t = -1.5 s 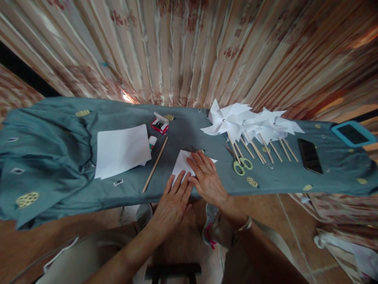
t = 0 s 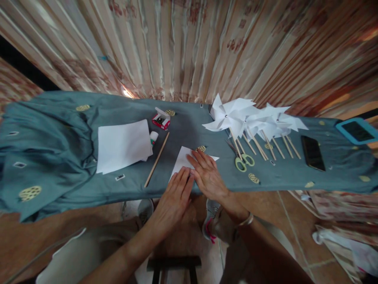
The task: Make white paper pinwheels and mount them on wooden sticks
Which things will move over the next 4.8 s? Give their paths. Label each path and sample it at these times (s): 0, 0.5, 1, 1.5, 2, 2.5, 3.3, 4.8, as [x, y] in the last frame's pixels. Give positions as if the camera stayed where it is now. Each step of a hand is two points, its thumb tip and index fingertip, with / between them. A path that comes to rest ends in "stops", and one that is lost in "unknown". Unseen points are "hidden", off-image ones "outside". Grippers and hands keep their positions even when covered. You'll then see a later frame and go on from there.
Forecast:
white paper folded into a triangle: [188, 160] [189, 160] [189, 160] [188, 162] [195, 166] [207, 161] [202, 168] [198, 172]
left hand: [185, 195]/[194, 176] [181, 198]/[189, 179] [178, 199]/[186, 180] [177, 198]/[187, 181] [178, 192]/[188, 177] [182, 183]/[188, 165] [192, 189]/[195, 173] [196, 201]/[202, 186]
right hand: [192, 170]/[187, 157] [192, 171]/[187, 157] [187, 171]/[186, 157] [212, 155]/[212, 143] [213, 164]/[209, 156] [218, 174]/[221, 175] [215, 182]/[214, 169] [200, 170]/[195, 173]

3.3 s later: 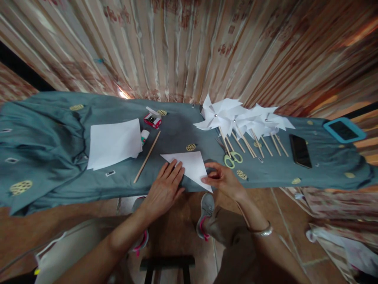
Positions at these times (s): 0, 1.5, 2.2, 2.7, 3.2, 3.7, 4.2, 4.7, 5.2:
white paper folded into a triangle: [191, 166] [186, 169] [183, 168] [181, 168] [181, 169] [180, 168] [180, 167] [185, 165] [186, 166]
left hand: [182, 185]/[185, 170] [185, 197]/[191, 182] [175, 193]/[180, 175] [174, 191]/[178, 172] [174, 191]/[177, 171] [174, 190]/[177, 169] [172, 187]/[177, 168] [170, 186]/[176, 169] [170, 184]/[176, 169]
right hand: [202, 178]/[203, 166] [188, 166]/[183, 169] [178, 163]/[173, 159] [176, 163]/[172, 162] [175, 163]/[172, 161] [175, 162]/[172, 161] [175, 163]/[172, 160] [178, 177]/[172, 170] [183, 185]/[177, 174]

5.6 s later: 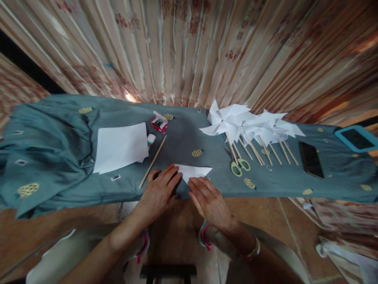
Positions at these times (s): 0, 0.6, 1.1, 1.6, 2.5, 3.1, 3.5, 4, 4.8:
white paper folded into a triangle: [191, 172] [192, 173] [191, 172] [192, 174] [192, 174] [192, 173] [192, 176] [193, 176] [182, 156]
left hand: [174, 190]/[182, 175] [174, 191]/[185, 177] [174, 190]/[185, 176] [173, 190]/[185, 177] [181, 179]/[185, 175] [177, 168]/[180, 162] [178, 169]/[183, 165] [183, 172]/[186, 160] [182, 159]/[181, 161]
right hand: [191, 193]/[185, 183] [195, 194]/[189, 184] [195, 193]/[189, 180] [191, 192]/[195, 175] [206, 177]/[205, 167] [209, 161]/[209, 155] [203, 170]/[205, 160] [198, 171]/[198, 155] [189, 174]/[189, 162]

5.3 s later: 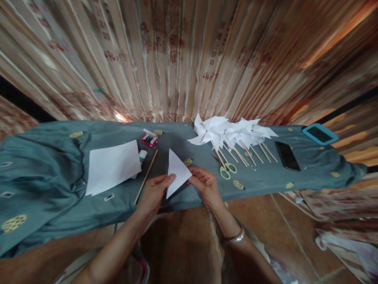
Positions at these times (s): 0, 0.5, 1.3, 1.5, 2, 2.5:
white paper folded into a triangle: [177, 174] [178, 175] [177, 177] [177, 177] [173, 188] [168, 190]
left hand: [179, 176]/[178, 178] [181, 178]/[181, 181] [181, 181]/[180, 182] [181, 181]/[180, 183] [182, 183]/[179, 181] [174, 177]/[171, 181]
right hand: [187, 177]/[186, 172] [190, 173]/[186, 172] [188, 174]/[186, 175] [188, 173]/[187, 175] [182, 181]/[182, 183] [178, 184]/[176, 187]

